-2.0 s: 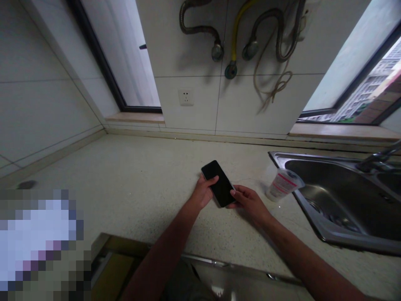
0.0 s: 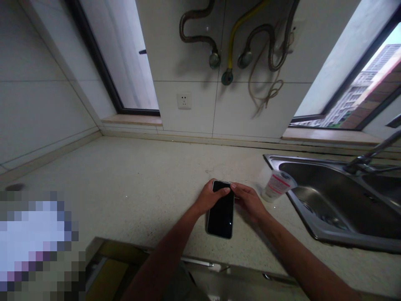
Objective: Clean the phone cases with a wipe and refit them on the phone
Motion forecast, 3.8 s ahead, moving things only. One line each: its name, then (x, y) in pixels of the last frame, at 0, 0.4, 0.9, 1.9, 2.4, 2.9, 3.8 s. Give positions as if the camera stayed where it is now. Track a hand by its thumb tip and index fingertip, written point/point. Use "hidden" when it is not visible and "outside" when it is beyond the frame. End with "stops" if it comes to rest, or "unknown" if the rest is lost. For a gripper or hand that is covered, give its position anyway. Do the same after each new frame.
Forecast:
black-screened smartphone: (221, 210) (220, 211) (205, 201) (202, 204) stops
teal phone case: (221, 210) (220, 211) (205, 201) (202, 204) stops
left hand: (230, 189)/(222, 188) (230, 189)/(222, 188) (213, 181)/(202, 173) (211, 182)/(205, 177) (188, 194)/(180, 202) stops
right hand: (231, 186)/(225, 186) (230, 186)/(224, 185) (217, 207)/(211, 203) (240, 192)/(235, 190) (265, 206)/(279, 215) (258, 206)/(270, 217) (212, 196)/(220, 204)

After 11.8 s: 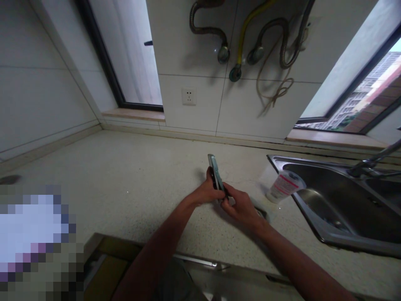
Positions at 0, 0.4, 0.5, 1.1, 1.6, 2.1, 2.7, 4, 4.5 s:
black-screened smartphone: (215, 178) (212, 179) (212, 179) (209, 183) hidden hidden (211, 178) (191, 194) (191, 196)
teal phone case: (217, 177) (213, 178) (213, 178) (210, 180) (213, 182) (216, 182) (239, 173) (227, 200) (220, 208)
left hand: (225, 196)/(219, 172) (219, 194)/(218, 180) (219, 195)/(219, 182) (214, 196)/(218, 187) (214, 196)/(221, 187) (214, 199)/(222, 186) (212, 186)/(214, 174) (200, 195)/(187, 182) (197, 194)/(185, 184)
right hand: (224, 200)/(216, 184) (221, 199)/(215, 181) (221, 199)/(214, 179) (221, 200)/(214, 182) (219, 201)/(214, 180) (221, 200)/(213, 183) (241, 179)/(237, 174) (232, 194)/(230, 194) (226, 204)/(230, 215)

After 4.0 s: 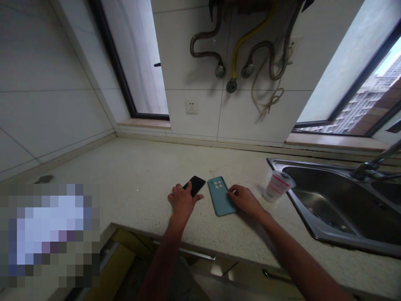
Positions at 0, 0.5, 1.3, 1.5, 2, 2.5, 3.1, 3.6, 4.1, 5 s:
teal phone case: (221, 196) (214, 201) (221, 200) stops
white and pink squeeze tube: (278, 186) (278, 186) (276, 187) (277, 186) (242, 180) (237, 180) (237, 182) (261, 166) (267, 165) (265, 172)
small grey-white wipe: (254, 206) (254, 206) (254, 206) (254, 206) (254, 206) (254, 206) (254, 206) (254, 206) (255, 205) (227, 184)
left hand: (201, 194)/(189, 183) (198, 193)/(187, 185) (192, 189)/(191, 182) (196, 188)/(197, 182) (238, 184)/(230, 182) (223, 174)/(226, 178) (214, 176)/(221, 183) (228, 180)/(231, 184) (249, 202)/(250, 195) (226, 176)/(228, 168)
right hand: (230, 193)/(229, 194) (223, 202)/(228, 212) (271, 176)/(279, 170) (272, 185)/(279, 186) (250, 177)/(248, 175) (244, 180)/(240, 175) (246, 180)/(244, 178) (276, 167)/(277, 166) (280, 169)/(281, 166) (277, 167)/(275, 164)

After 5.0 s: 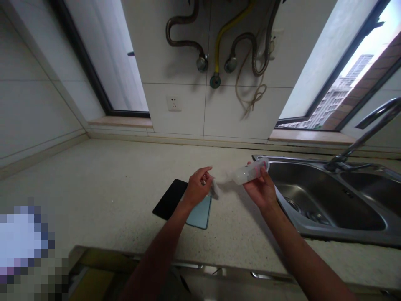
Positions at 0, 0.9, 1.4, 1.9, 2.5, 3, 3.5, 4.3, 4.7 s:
white and pink squeeze tube: (250, 172) (246, 174) (244, 175) (243, 175) (233, 182) (235, 183) (226, 191) (239, 175) (236, 178)
small grey-white wipe: (213, 187) (211, 191) (211, 194) (213, 186) (218, 196) (216, 195) (214, 192) (210, 189) (211, 188)
right hand: (262, 167)/(260, 163) (260, 168)/(256, 164) (258, 167)/(255, 165) (259, 169)/(256, 165) (235, 189)/(240, 175) (236, 190)/(240, 176) (225, 198)/(226, 185) (249, 171)/(249, 170) (235, 179)/(240, 172)

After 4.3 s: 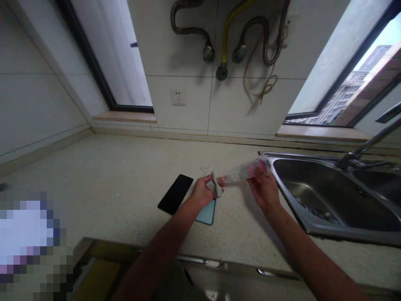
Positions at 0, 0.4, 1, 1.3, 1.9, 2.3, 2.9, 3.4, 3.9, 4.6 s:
teal phone case: (207, 211) (207, 211) (207, 211) (207, 211) (207, 211) (207, 211) (207, 211) (205, 202) (221, 202) (217, 203)
white and pink squeeze tube: (246, 171) (243, 174) (238, 177) (261, 169) (266, 171) stops
small grey-white wipe: (215, 186) (216, 184) (218, 184) (222, 185) (218, 178) (222, 183) (219, 191) (233, 186) (230, 189) (222, 189)
left hand: (213, 175)/(217, 175) (215, 174)/(217, 173) (215, 175)/(218, 174) (217, 175)/(219, 173) (214, 172)/(216, 169) (219, 176)/(224, 174) (218, 176)/(220, 179) (211, 186)/(211, 179) (213, 177)/(210, 173) (210, 169)/(224, 177)
right hand: (257, 167)/(256, 166) (243, 175)/(247, 168) (236, 182)/(242, 173) (257, 167)/(263, 164) (267, 163)/(273, 159) (238, 178)/(234, 171) (227, 187)/(229, 188) (238, 176)/(237, 178) (234, 178)/(233, 179) (231, 178)/(232, 180)

